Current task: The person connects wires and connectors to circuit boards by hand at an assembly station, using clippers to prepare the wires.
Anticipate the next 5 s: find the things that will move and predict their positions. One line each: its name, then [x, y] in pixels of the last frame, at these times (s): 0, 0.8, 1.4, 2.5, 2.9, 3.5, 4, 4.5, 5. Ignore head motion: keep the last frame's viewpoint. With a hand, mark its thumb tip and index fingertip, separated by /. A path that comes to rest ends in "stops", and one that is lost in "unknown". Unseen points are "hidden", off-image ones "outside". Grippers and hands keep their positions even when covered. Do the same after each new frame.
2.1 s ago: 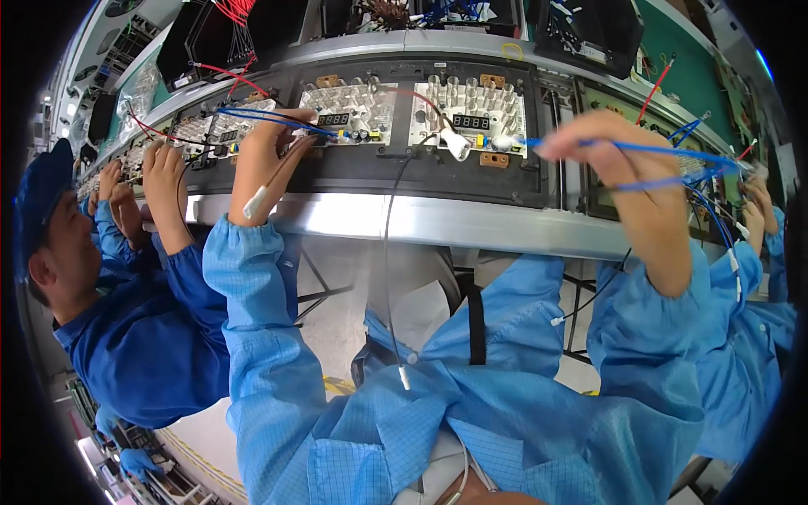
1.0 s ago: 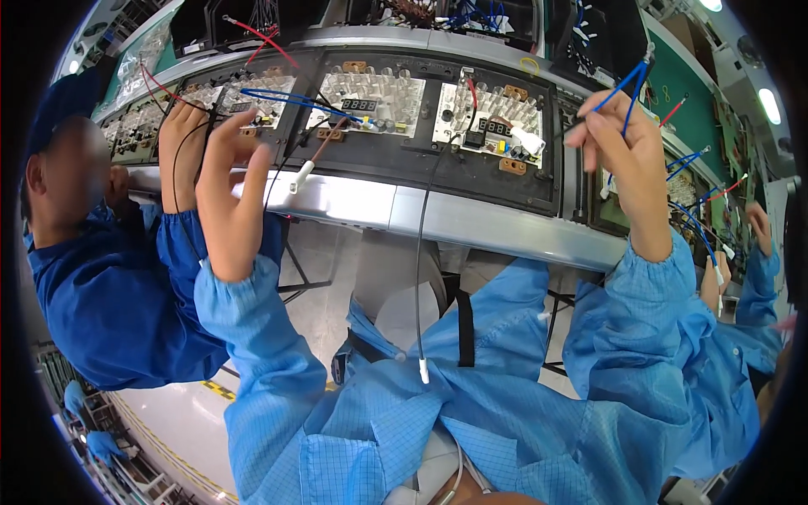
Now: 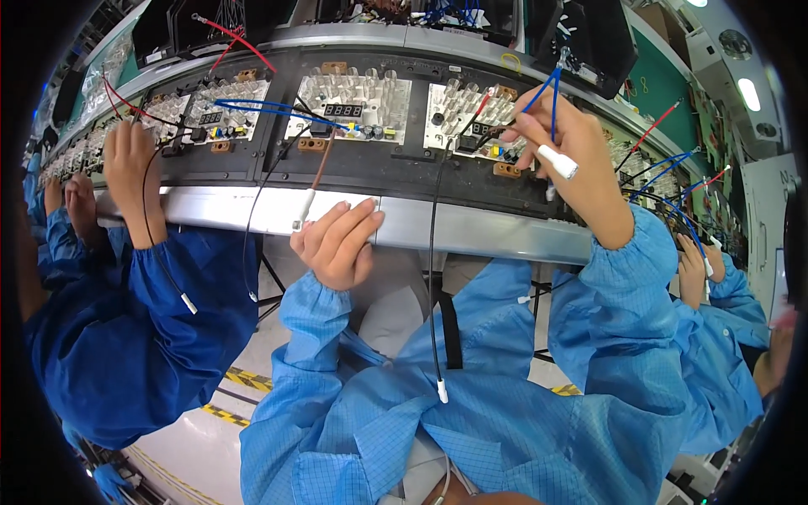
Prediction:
blue double wire with ring terminal: [547, 96] [525, 169] stops
left hand: [363, 241]/[374, 211] [365, 235]/[383, 209] [354, 248]/[373, 226] [355, 232]/[371, 212] [352, 229]/[368, 210] [342, 230]/[357, 211] [332, 230]/[348, 212] [322, 230]/[340, 208] [311, 231]/[329, 208]
right hand: [522, 119]/[519, 113] [603, 26]/[613, 24] [567, 45]/[573, 59] [571, 47]/[579, 47] [575, 43]/[586, 43] [582, 11]/[595, 17] [576, 9]/[588, 14] [567, 19]/[575, 24] outside

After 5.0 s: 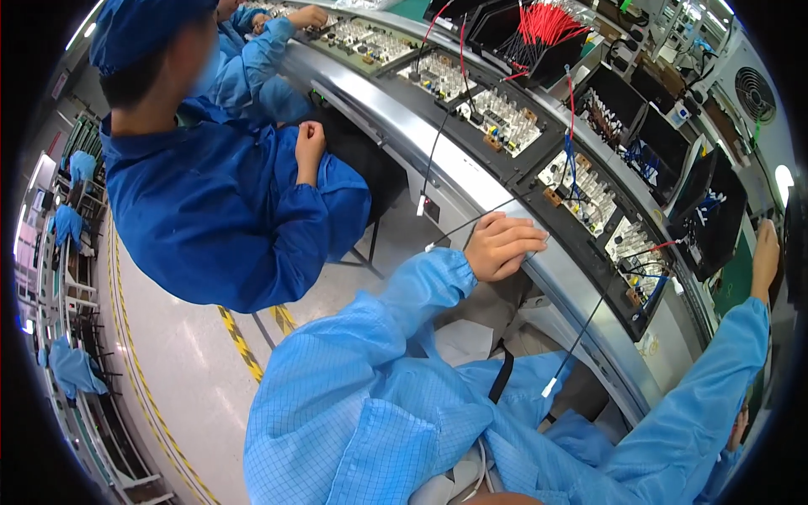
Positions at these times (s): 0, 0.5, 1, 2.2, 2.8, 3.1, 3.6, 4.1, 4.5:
blue wire with white connector: [746, 226] [788, 261] [604, 302] [513, 195] [539, 206] [575, 90] [496, 80] [536, 79] [551, 79]
blue wire with white connector: hidden hidden [616, 353] [705, 293] [688, 281] [682, 273] [678, 274] [669, 324] [669, 324]
left hand: [518, 250]/[543, 247] [493, 244]/[511, 224] [564, 363]/[599, 345] [544, 215]/[550, 216] [530, 197]/[535, 190] [602, 133]/[607, 126] [540, 96]/[539, 80] [566, 68]/[569, 69] [565, 99]/[566, 97]
right hand: [764, 227]/[764, 224] [759, 287]/[749, 270] [625, 398]/[611, 379] [690, 280]/[680, 276] [659, 271]/[655, 270] [653, 268]/[652, 268] [653, 288]/[651, 270] [655, 315]/[673, 304] [660, 347]/[666, 340]

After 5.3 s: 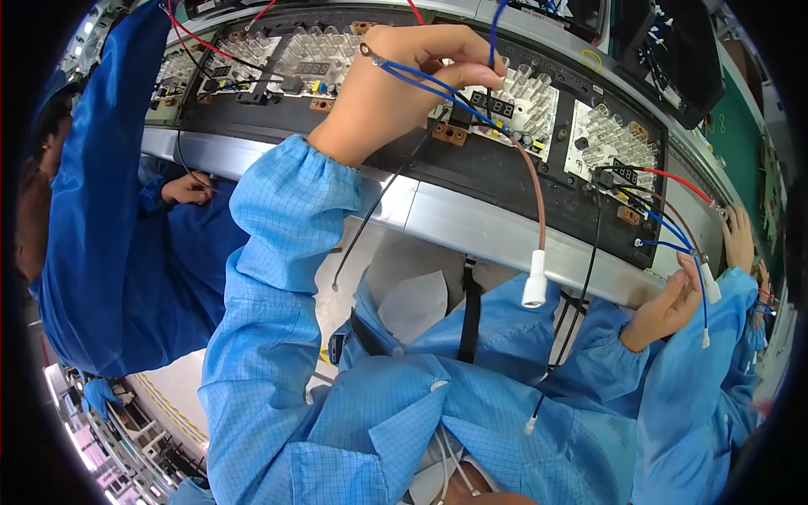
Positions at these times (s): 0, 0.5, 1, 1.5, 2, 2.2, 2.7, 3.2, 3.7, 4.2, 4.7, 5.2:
blue wire with white connector: [495, 32] [538, 31] [466, 28] [519, 75] [581, 139] [600, 141] [600, 141] [600, 141] [600, 141] [600, 141] [600, 141] hidden
black tray with two circuit boards: [555, 145] [555, 145] [555, 145] [555, 145] [555, 145] [555, 145] [559, 149] [561, 157] [572, 191] [605, 209] [668, 242] [658, 197]
left hand: [497, 76]/[485, 70] [501, 95]/[493, 80] [490, 88]/[493, 81] [505, 111]/[501, 96] [483, 113]/[508, 106] [453, 109]/[490, 100] [343, 208]/[352, 185] [371, 228]/[363, 178] [392, 229]/[387, 177] [470, 239]/[473, 190] [559, 227]/[580, 187] [590, 205]/[606, 175]
right hand: [682, 273]/[688, 260] [683, 274]/[687, 260] [682, 272]/[686, 259] [680, 275]/[683, 261] [683, 275]/[685, 260] [682, 276]/[686, 261] [669, 246]/[673, 234] [656, 249]/[662, 222] [659, 240]/[660, 213] [657, 238]/[659, 220] [539, 287]/[542, 269] [510, 228]/[512, 212]

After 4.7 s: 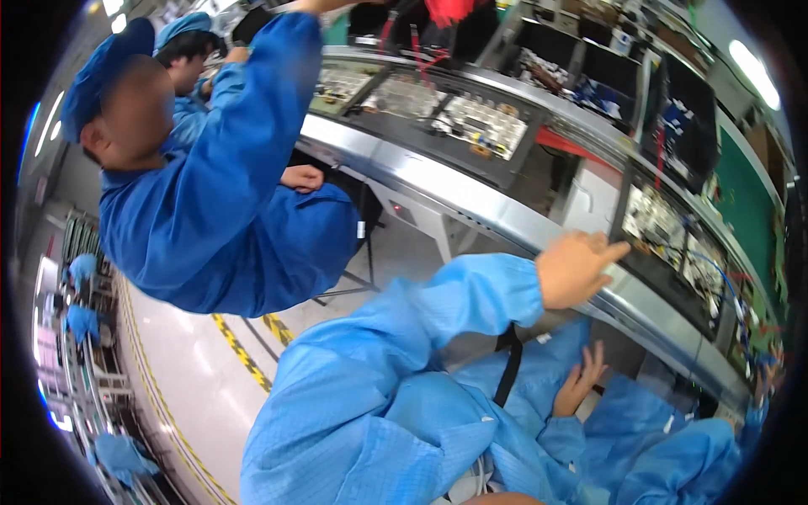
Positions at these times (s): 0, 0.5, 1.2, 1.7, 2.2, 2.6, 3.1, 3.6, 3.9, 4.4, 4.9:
black tray with two circuit boards: [682, 259] [688, 251] [702, 269] stops
left hand: [604, 279]/[625, 244] [641, 287]/[658, 258] [624, 318]/[643, 303] [454, 263]/[454, 232] [432, 242]/[448, 221] [439, 224]/[456, 222] [443, 258]/[460, 238] [424, 261]/[437, 240] [414, 250]/[427, 234] [420, 262]/[433, 246] [430, 242]/[441, 226]
right hand: [578, 364]/[586, 348] [570, 312]/[575, 299] [556, 332]/[564, 317] [537, 371]/[543, 356] [553, 491]/[550, 460] [690, 156]/[687, 149] [611, 93]/[612, 93] [587, 98]/[593, 97] [579, 98]/[584, 96] [590, 102]/[594, 104] [588, 39]/[595, 50]

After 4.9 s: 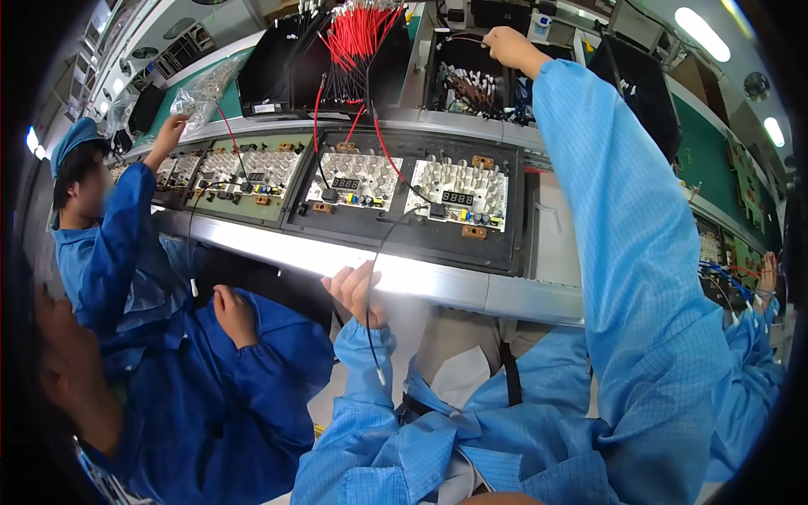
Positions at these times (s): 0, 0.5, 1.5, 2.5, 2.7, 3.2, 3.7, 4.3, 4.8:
brown wire with white connector: [465, 38] [408, 61] [180, 243] [264, 153] [262, 156] [259, 157] [260, 148] [260, 146] [269, 154]
brown wire with white connector: hidden hidden [526, 224] [576, 279] [578, 278] [582, 275] [508, 218] [434, 124] [412, 133]
left hand: [372, 297]/[375, 276] [328, 265]/[324, 249] [256, 200]/[261, 193] [295, 162]/[300, 162] [291, 163]/[296, 162] [292, 163]/[297, 162] [294, 154]/[295, 158] [300, 157]/[296, 161] [273, 170]/[287, 158]
right hand: [472, 40]/[478, 49] [451, 60]/[409, 69] [490, 285]/[480, 287] [508, 327]/[500, 327] [508, 324]/[500, 325] [516, 316]/[507, 317] [454, 216]/[445, 206] [416, 162]/[428, 156] [413, 162]/[420, 157]

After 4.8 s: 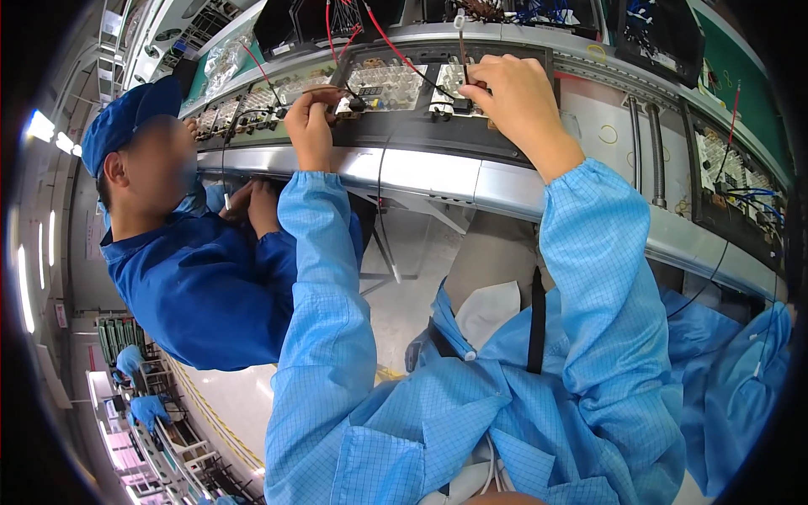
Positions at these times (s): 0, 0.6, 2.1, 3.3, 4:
brown wire with white connector: [462, 57] [472, 75] [482, 167] stops
left hand: [320, 103]/[334, 91] [317, 103]/[330, 91] [277, 58]/[291, 44] [294, 44]/[297, 39] [196, 15]/[201, 12]
right hand: [465, 86]/[473, 82] [473, 93]/[486, 92] [569, 186]/[564, 155] [580, 242]/[568, 226] [550, 178]/[537, 158]

